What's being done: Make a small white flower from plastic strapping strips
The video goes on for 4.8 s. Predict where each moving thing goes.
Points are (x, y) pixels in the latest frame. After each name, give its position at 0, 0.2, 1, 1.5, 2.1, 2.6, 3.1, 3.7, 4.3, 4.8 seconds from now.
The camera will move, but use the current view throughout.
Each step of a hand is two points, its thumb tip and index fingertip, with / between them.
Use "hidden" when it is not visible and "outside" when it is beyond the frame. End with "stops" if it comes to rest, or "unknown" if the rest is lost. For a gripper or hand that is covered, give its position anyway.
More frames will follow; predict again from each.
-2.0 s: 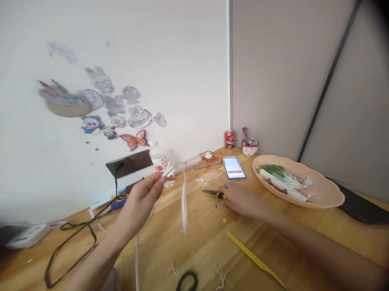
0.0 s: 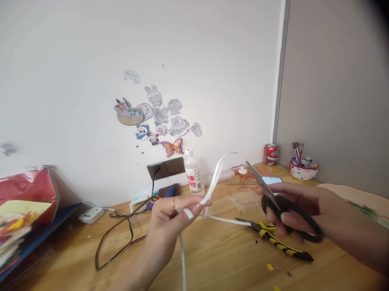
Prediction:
bunch of white strapping strips: (198, 209) (198, 209) (213, 226) (215, 234) (214, 230) (195, 222) (169, 212) (156, 209) (191, 234) (185, 251)
black-handled scissors: (280, 205) (278, 212) (264, 260) (261, 261) (261, 258) (278, 248) (257, 216) (244, 215) (261, 220) (261, 220)
left hand: (202, 206)/(206, 202) (202, 208)/(208, 207) (220, 224)/(233, 230) (227, 231)/(245, 232) (225, 228)/(243, 230) (207, 210)/(215, 216) (173, 172)/(181, 178) (161, 169)/(168, 167) (192, 189)/(205, 185) (188, 196)/(202, 188)

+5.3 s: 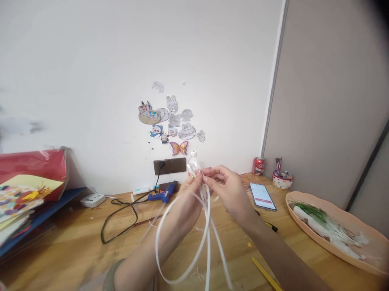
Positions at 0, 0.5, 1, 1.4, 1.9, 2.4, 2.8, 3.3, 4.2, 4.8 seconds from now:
bunch of white strapping strips: (205, 202) (179, 184) (137, 168) (173, 184) (172, 175) (201, 188) (212, 186) (227, 193) (198, 170) (191, 165)
left hand: (205, 170)/(210, 171) (175, 156)/(177, 160) (117, 142)/(123, 146) (154, 147)/(163, 153) (137, 145)/(144, 146) (179, 155)/(183, 155) (215, 178)/(215, 200) (228, 189)/(234, 206) (192, 173)/(194, 177) (183, 168)/(186, 169)
right hand: (203, 176)/(202, 174) (195, 201)/(196, 202) (234, 222)/(237, 225) (168, 183)/(168, 169) (197, 190)/(194, 201) (210, 194)/(208, 190) (210, 199)/(213, 204) (234, 190)/(241, 198) (271, 190)/(277, 201) (283, 195)/(299, 213)

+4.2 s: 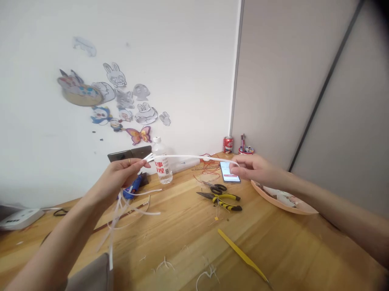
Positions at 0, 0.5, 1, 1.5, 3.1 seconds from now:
bunch of white strapping strips: (149, 159) (137, 154) (122, 164) (118, 164) (145, 157)
yellow and black pliers: (220, 200) (220, 200) (218, 199) hidden (182, 172)
left hand: (145, 164)/(149, 167) (132, 160)/(138, 160) (134, 154)/(138, 160) (132, 150)/(137, 154) (147, 160)/(156, 158)
right hand: (228, 168)/(235, 177) (240, 171)/(253, 185) (226, 205)/(223, 195) unknown

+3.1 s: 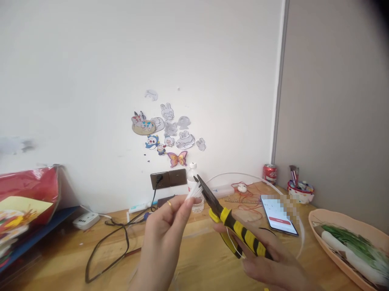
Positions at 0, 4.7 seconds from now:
bunch of white strapping strips: (191, 196) (208, 213)
yellow and black pliers: (228, 220) (256, 255)
left hand: (195, 202)/(200, 196) (207, 221)/(210, 216)
right hand: (244, 261)/(228, 216) (238, 222)/(237, 231)

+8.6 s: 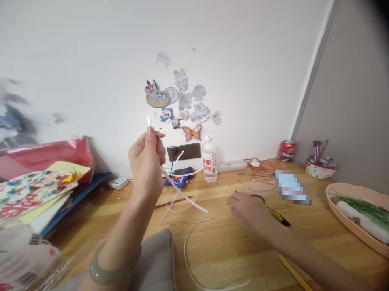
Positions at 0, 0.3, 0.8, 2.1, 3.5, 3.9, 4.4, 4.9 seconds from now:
bunch of white strapping strips: (164, 172) (148, 167) (151, 163) (208, 200) (179, 186) (176, 182) (177, 192) (195, 236)
single curled white strapping strip: (187, 263) (183, 243) (185, 227) (247, 249) hidden hidden hidden hidden
thin white string: hidden hidden hidden hidden hidden hidden (227, 215) (232, 202)
left hand: (154, 128)/(163, 139) (122, 122)/(134, 131) (124, 123)/(131, 128) (208, 158)/(212, 155) (186, 157)/(188, 158) (178, 156)/(181, 157) (210, 188)/(212, 181) (229, 202)/(231, 196)
right hand: (228, 212)/(227, 208) (191, 225)/(190, 220) (199, 204)/(198, 198) (247, 249)/(238, 257) outside (226, 234)/(218, 216) (229, 216)/(226, 208) (236, 201)/(233, 200)

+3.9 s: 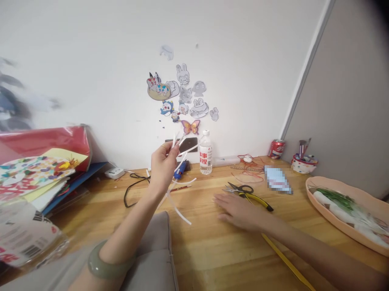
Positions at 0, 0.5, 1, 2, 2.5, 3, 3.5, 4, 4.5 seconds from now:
bunch of white strapping strips: (176, 168) (176, 178) (191, 217) (191, 217) (191, 217) (194, 220) (194, 218) (194, 216) (199, 207)
thin white string: hidden (220, 203) (225, 189) (232, 189) (223, 186) (217, 201) hidden hidden hidden
left hand: (179, 144)/(182, 146) (207, 175)/(209, 169) (223, 187)/(225, 183) (229, 188)/(227, 191) (216, 180)/(217, 178) (202, 210)/(202, 204) (201, 220)/(201, 214) (206, 211)/(206, 206) (205, 210)/(205, 206)
right hand: (219, 216)/(212, 202) (222, 202)/(220, 196) (229, 187)/(226, 187) (244, 195)/(235, 182) (234, 193)/(231, 194) (238, 239)/(226, 216) (220, 204)/(218, 199) (214, 187)/(211, 181) (219, 185)/(215, 183)

